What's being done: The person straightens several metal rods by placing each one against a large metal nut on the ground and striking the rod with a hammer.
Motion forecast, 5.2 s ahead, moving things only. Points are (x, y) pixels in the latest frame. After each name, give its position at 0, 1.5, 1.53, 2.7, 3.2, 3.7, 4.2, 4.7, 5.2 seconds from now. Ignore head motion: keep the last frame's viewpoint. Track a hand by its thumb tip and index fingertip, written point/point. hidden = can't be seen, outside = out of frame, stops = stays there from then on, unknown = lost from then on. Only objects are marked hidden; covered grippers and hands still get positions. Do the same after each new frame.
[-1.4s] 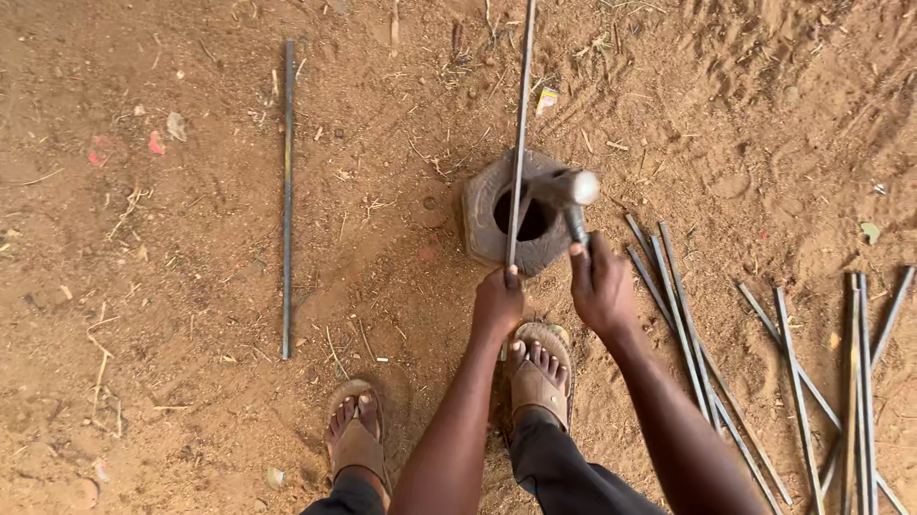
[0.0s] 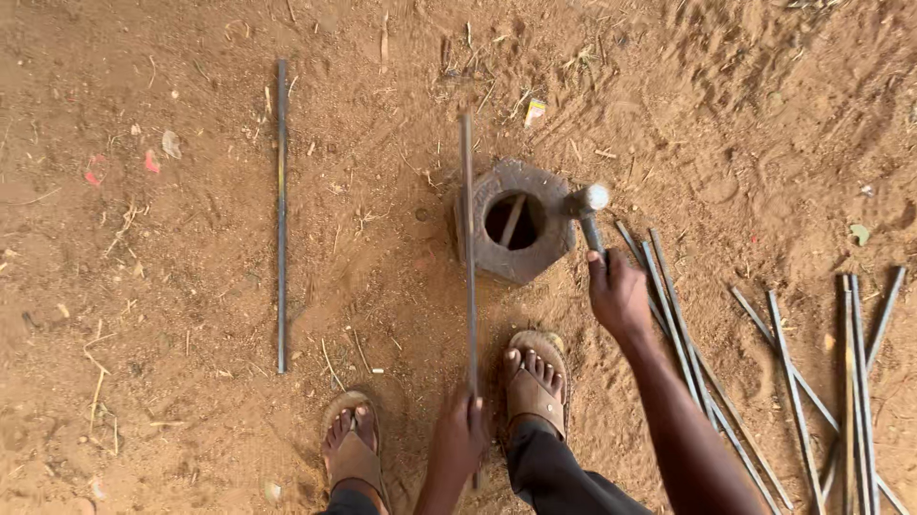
short-handled sledge hammer: (589, 229) (542, 135) (541, 147) (571, 242) (568, 260) (563, 266) (563, 266) (563, 266) (557, 257)
thin square metal rod: (470, 293) (481, 311) (480, 312) (314, 202) stops
thin square metal rod: (698, 372) (698, 372) (698, 372) (698, 372) (698, 372) (708, 355) (715, 349) (637, 330) (537, 306)
left hand: (478, 401)/(478, 398) (461, 446)/(456, 456) (462, 446)/(457, 454) (380, 329)/(374, 317) (552, 333)/(548, 316) (565, 301)/(572, 299) (541, 360)/(544, 354) (707, 366)/(694, 289) (483, 397)/(482, 417)
right hand: (597, 257)/(596, 271) (548, 171)/(552, 179) (546, 178)/(550, 185) (570, 271)/(578, 269) (565, 293)/(573, 289) (695, 329)/(710, 331) (711, 313)/(713, 316) (855, 276)/(784, 281) (562, 289)/(582, 275)

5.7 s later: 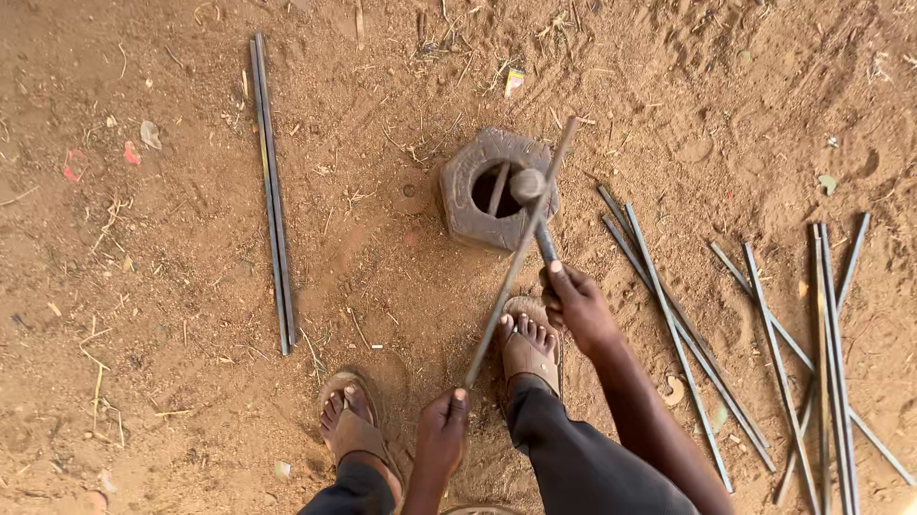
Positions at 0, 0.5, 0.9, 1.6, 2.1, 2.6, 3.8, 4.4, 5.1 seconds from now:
short-handled sledge hammer: (540, 226) (550, 226) (561, 133) (529, 154) (542, 119) (559, 119) (526, 150) (531, 164) (565, 223)
thin square metal rod: (516, 266) (485, 280) (475, 277) (474, 270) (469, 273) (471, 278) (471, 267) (469, 279) (513, 164)
left hand: (461, 396)/(469, 421) (455, 384)/(454, 416) (450, 380)/(455, 408) (450, 383)/(458, 399) (449, 382)/(454, 398) (453, 386)/(455, 389) (450, 379)/(453, 397) (448, 380)/(449, 407) (506, 163)/(545, 170)
right hand: (552, 272)/(539, 289) (567, 268)/(558, 274) (562, 183)/(552, 189) (553, 187)/(551, 188) (547, 158)/(546, 170) (545, 166)/(545, 175) (536, 177)/(539, 196) (547, 194)/(551, 213) (567, 245)/(569, 260)

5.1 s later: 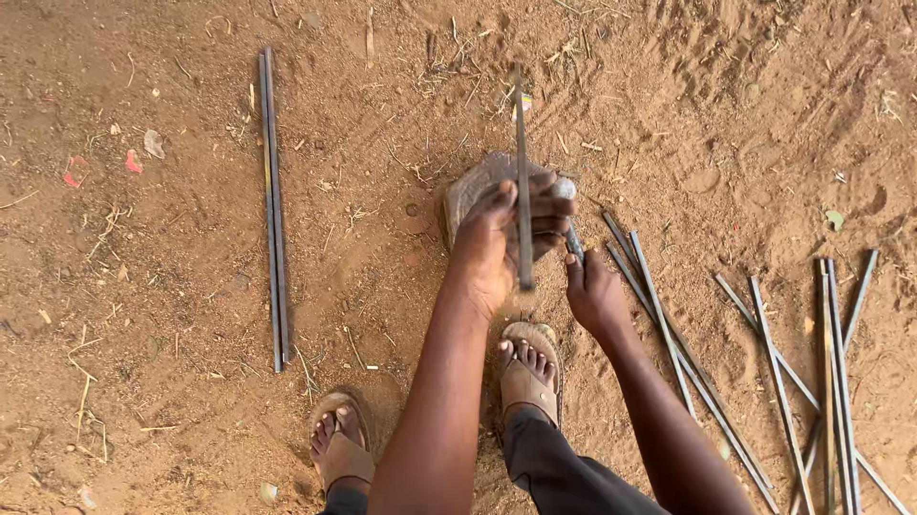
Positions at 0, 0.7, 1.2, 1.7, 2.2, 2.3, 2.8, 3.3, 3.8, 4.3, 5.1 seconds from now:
short-handled sledge hammer: (572, 236) (572, 245) (571, 244) (569, 227) (639, 229) (654, 238) (548, 317) (556, 242) (552, 226) (555, 236) (558, 242)
thin square metal rod: (521, 179) (534, 150) (530, 146) (510, 208) (499, 196) (501, 194) (504, 223) (452, 174) (482, 156) (478, 129) (488, 192)
left hand: (514, 179)/(553, 186) (521, 158)/(544, 182) (524, 157)/(554, 164) (494, 295)/(508, 308) (513, 268)/(508, 281) (492, 178)/(495, 173) (450, 179)/(440, 159) (429, 304)/(430, 291) (476, 195)/(508, 194) (465, 146)/(491, 141) (508, 315)/(519, 310)
right hand: (573, 258)/(575, 274) (573, 260)/(575, 278) (573, 260)/(576, 280) (577, 261)/(577, 278) (650, 267)/(634, 287) (658, 287)/(641, 308) (571, 348)/(571, 367) (569, 277)/(568, 298) (561, 259)/(562, 280) (560, 268)/(568, 289) (564, 272)/(565, 285)

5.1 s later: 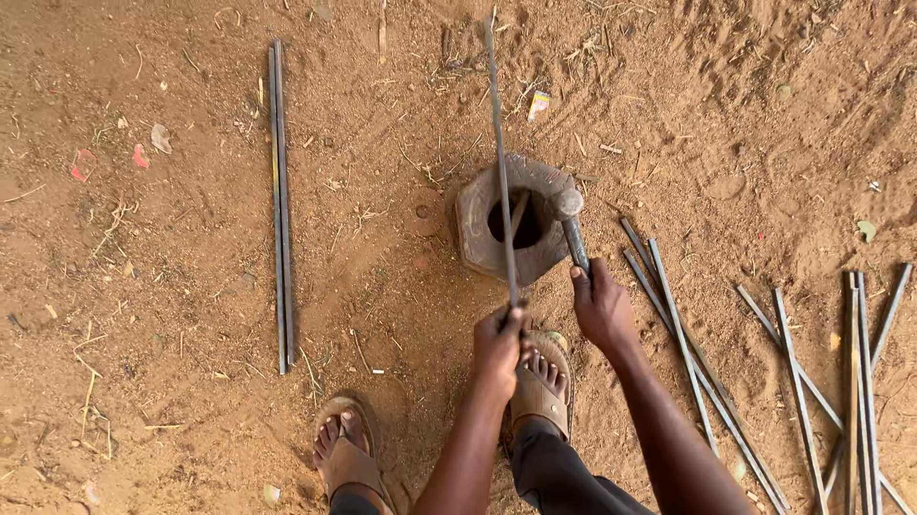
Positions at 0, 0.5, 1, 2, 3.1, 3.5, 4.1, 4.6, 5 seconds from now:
short-handled sledge hammer: (573, 237) (593, 219) (584, 190) (529, 173) (586, 238) (578, 243) (602, 193) (559, 205) (558, 200)
thin square metal rod: (503, 183) (510, 204) (516, 237) (495, 296) (554, 160) (542, 153) (512, 233) (511, 240) (509, 214)
left hand: (520, 310)/(530, 305) (486, 330)/(498, 356) (490, 365)/(502, 389) (471, 417)/(480, 444) (546, 166)/(578, 185) (537, 169)/(570, 174) (488, 369)/(501, 387) (492, 352)/(508, 371) (497, 313)/(511, 332)
right hand: (578, 269)/(578, 282) (584, 257)/(572, 249) (583, 242)/(571, 247) (550, 214)/(549, 228) (583, 258)/(585, 248) (577, 258)/(577, 268) (600, 242)/(590, 249) (567, 238)/(561, 252) (568, 238)/(565, 252)

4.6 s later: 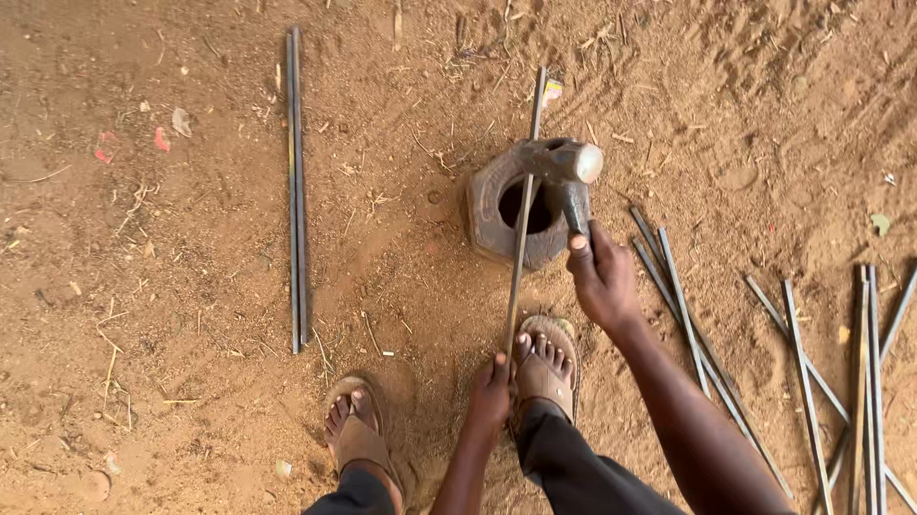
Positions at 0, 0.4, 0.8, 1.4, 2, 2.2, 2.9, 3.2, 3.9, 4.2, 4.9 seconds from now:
short-handled sledge hammer: (573, 197) (572, 192) (581, 222) (580, 224) (585, 202) (558, 178) (585, 95) (540, 121) (560, 96) (537, 143) (553, 109)
thin square metal rod: (521, 232) (522, 209) (533, 181) (530, 202) (502, 271) (501, 272) (482, 287) (480, 278) (478, 282) (478, 292) (472, 290)
left hand: (500, 345)/(515, 364) (506, 306)/(520, 325) (526, 195)/(553, 219) (522, 252)/(541, 266) (467, 419)/(466, 404) (467, 421)/(463, 400) (456, 426)/(466, 439) (446, 424)/(455, 436) (453, 415)/(465, 435) (453, 415)/(458, 441) (452, 419)/(458, 426)
right hand: (580, 232)/(574, 246) (581, 232)/(578, 245) (588, 253)/(588, 269) (584, 255)/(585, 272) (578, 220)/(575, 213) (576, 213)/(569, 226) (593, 164)/(582, 170) (574, 163)/(567, 179) (577, 154)/(564, 166) (563, 175)/(561, 193) (573, 159)/(571, 170)

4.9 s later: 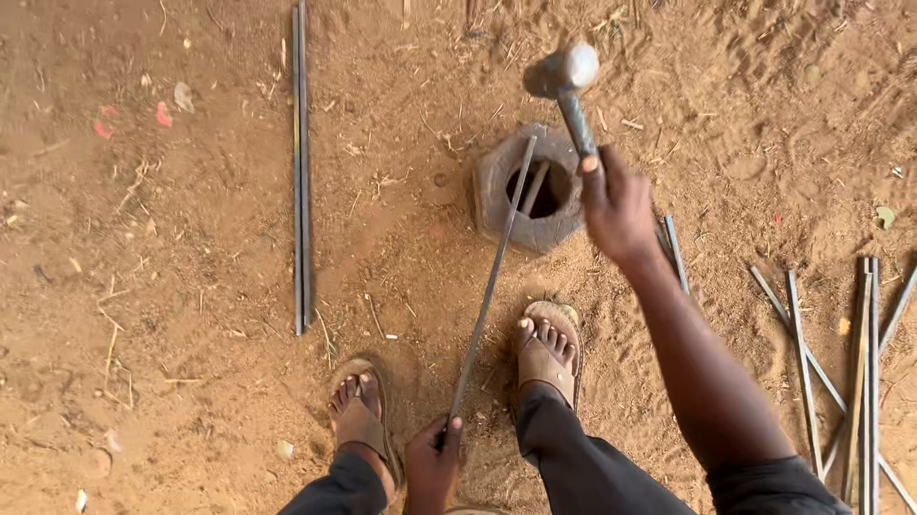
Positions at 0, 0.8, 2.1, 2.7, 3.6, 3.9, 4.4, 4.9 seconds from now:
short-handled sledge hammer: (573, 114) (596, 151) (566, 143) (580, 214) (649, 319) (738, 382) (687, 414) (732, 420)
thin square metal rod: (490, 286) (499, 291) (493, 285) (380, 173) (499, 190) stops
thin square metal rod: (681, 272) (681, 272) (681, 272) (681, 272) (681, 272) (681, 272) (852, 404) outside
left hand: (458, 420)/(463, 427) (448, 424)/(439, 415) (446, 426)/(461, 427) (388, 318)/(404, 343) (534, 300)/(532, 296) (669, 244)/(662, 240) (690, 328)/(661, 332) (762, 238)/(767, 246)
right hand: (591, 164)/(588, 176) (604, 185)/(596, 201) (572, 185)/(574, 192) (584, 246)/(585, 262) (643, 372)/(634, 380) (711, 509)/outside outside outside

